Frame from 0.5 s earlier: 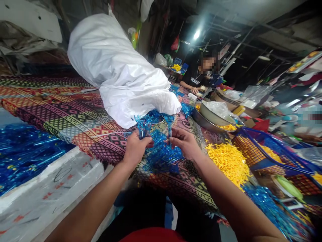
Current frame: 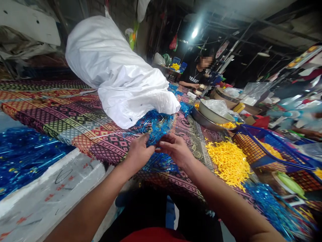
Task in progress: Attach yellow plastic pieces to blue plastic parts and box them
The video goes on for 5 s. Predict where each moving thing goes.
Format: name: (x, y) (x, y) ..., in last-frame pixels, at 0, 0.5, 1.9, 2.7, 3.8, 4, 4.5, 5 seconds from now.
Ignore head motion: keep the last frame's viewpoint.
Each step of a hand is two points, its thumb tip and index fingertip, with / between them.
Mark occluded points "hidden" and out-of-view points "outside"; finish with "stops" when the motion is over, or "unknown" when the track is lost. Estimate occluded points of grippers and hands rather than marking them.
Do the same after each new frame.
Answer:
bunch of translucent blue plastic tubes: (155, 136) (140, 130) (156, 145) (152, 142) (163, 139) (160, 138) (135, 144) (153, 144)
left hand: (152, 145)/(156, 143) (146, 137)/(145, 135) (164, 152)/(157, 146) (157, 155)/(156, 150) (158, 145)/(162, 140) (158, 145)/(160, 140) (148, 154)/(142, 150) (153, 154)/(152, 148)
right hand: (161, 143)/(162, 138) (171, 120)/(172, 117) (168, 163)/(168, 151) (176, 163)/(173, 155) (176, 149)/(179, 138) (187, 184)/(184, 186) (188, 229)/(185, 231) (167, 152)/(162, 149)

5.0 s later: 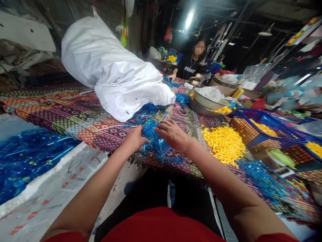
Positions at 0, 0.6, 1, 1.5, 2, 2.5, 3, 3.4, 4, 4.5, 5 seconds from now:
bunch of translucent blue plastic tubes: (147, 131) (154, 122) (122, 116) (123, 121) (117, 120) (118, 119) (118, 120) (133, 131) (177, 159) (209, 173) (233, 179)
translucent blue plastic tube: hidden hidden hidden hidden hidden (137, 115) (160, 121) (184, 147) (273, 193) hidden hidden
left hand: (148, 139)/(147, 135) (148, 126)/(153, 124) (130, 123)/(127, 123) (132, 128)/(128, 128) (126, 123)/(124, 126) (125, 124)/(124, 127) (127, 125)/(124, 127) (145, 134)/(140, 134) (189, 161)/(182, 160) (220, 191)/(215, 184) (239, 196)/(234, 193)
right hand: (159, 136)/(155, 134) (168, 152)/(163, 149) (158, 151)/(151, 140) (157, 145)/(151, 137) (142, 113)/(141, 113) (139, 114)/(138, 114) (164, 129)/(165, 132) (186, 164)/(184, 165) (282, 209)/(276, 197) (276, 204)/(270, 195) (249, 191)/(244, 175)

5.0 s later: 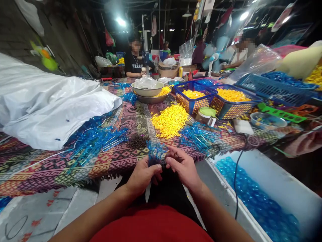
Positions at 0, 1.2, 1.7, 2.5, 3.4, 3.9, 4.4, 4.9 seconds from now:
bunch of translucent blue plastic tubes: (156, 154) (189, 135) hidden hidden hidden hidden hidden hidden
translucent blue plastic part: hidden hidden hidden (108, 138) (121, 147) (127, 161) (125, 163) (127, 164)
small yellow plastic piece: hidden hidden hidden hidden (144, 149) (133, 154) (134, 157) (129, 163)
left hand: (161, 166)/(160, 166) (125, 161)/(126, 160) (103, 153)/(103, 151) (107, 146)/(112, 145) (118, 153)/(122, 145) (129, 166)/(134, 160) (128, 168)/(132, 163) (131, 171)/(134, 166)
right hand: (166, 158)/(166, 146) (185, 142)/(186, 124) (180, 133)/(179, 123) (154, 137)/(156, 139) (145, 150)/(145, 150) (137, 155)/(134, 156) (137, 158)/(135, 158) (133, 165)/(129, 167)

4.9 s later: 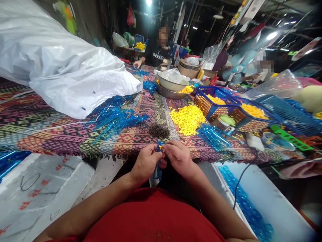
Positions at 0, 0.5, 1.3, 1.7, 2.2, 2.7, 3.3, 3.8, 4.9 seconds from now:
translucent blue plastic part: (159, 147) (152, 142) (144, 133) (144, 133) (151, 139) (152, 141) (152, 146) (150, 148) (152, 150)
small yellow plastic piece: (160, 147) (155, 143) (146, 134) (146, 135) (153, 142) (153, 145) (154, 151) (151, 152) (151, 154)
left hand: (163, 154)/(165, 151) (156, 143)/(155, 149) (147, 134)/(146, 139) (148, 135)/(147, 139) (153, 142)/(154, 147) (152, 144)/(152, 151) (154, 151)/(154, 155) (150, 155)/(148, 159) (152, 156)/(153, 160)
right hand: (166, 150)/(161, 151) (174, 140)/(171, 140) (160, 139)/(160, 142) (162, 139)/(160, 143) (160, 142)/(160, 141) (158, 144)/(155, 146) (158, 148)/(155, 148) (156, 153)/(153, 152) (159, 154)/(155, 153)

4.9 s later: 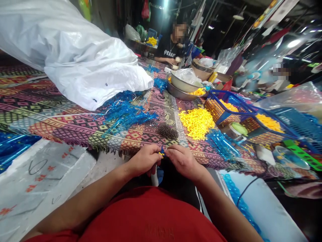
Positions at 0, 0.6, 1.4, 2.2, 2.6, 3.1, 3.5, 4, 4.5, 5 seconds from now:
translucent blue plastic part: (162, 151) (163, 149) (161, 144) (166, 145) (166, 146) (165, 147) (161, 143) (159, 143) (159, 144) (165, 146)
small yellow plastic piece: (161, 155) (163, 152) (161, 146) (166, 148) (165, 149) (166, 149) hidden hidden hidden hidden
left hand: (162, 157)/(162, 161) (163, 154)/(167, 155) (162, 149)/(164, 150) (166, 151)/(168, 154) (167, 152)/(168, 155) (167, 151)/(170, 154) (164, 150)/(165, 151) (161, 148)/(163, 150) (161, 148)/(162, 152) (167, 153)/(168, 156)
right hand: (169, 156)/(165, 155) (170, 153)/(164, 152) (170, 151)/(167, 147) (172, 152)/(168, 149) (172, 153)/(165, 151) (172, 153)/(167, 155) (165, 150)/(162, 152) (164, 148)/(161, 152) (159, 150)/(159, 153) (169, 154)/(164, 154)

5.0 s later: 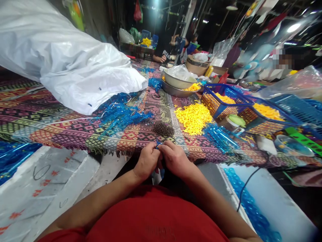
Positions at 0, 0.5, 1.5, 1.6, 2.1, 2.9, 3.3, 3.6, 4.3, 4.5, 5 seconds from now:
translucent blue plastic part: (158, 144) (161, 145) (166, 150) (167, 151) (166, 150) (167, 149) (168, 149) (168, 149) (162, 147) stops
left hand: (160, 150)/(162, 153) (164, 149)/(164, 151) (166, 153)/(168, 157) (167, 153)/(168, 157) (168, 155)/(168, 159) (168, 154)/(167, 160) (168, 154)/(167, 159) (169, 154)/(168, 159) (164, 150)/(165, 153) (165, 152)/(166, 153) (167, 154)/(167, 152)
right hand: (163, 151)/(158, 152) (164, 151)/(162, 153) (175, 151)/(170, 148) (175, 151)/(170, 149) (172, 153)/(166, 152) (185, 143)/(184, 143) (176, 153)/(174, 155) (174, 154)/(174, 156) (216, 137)/(213, 137) (223, 136)/(224, 133) (224, 133)/(223, 130)

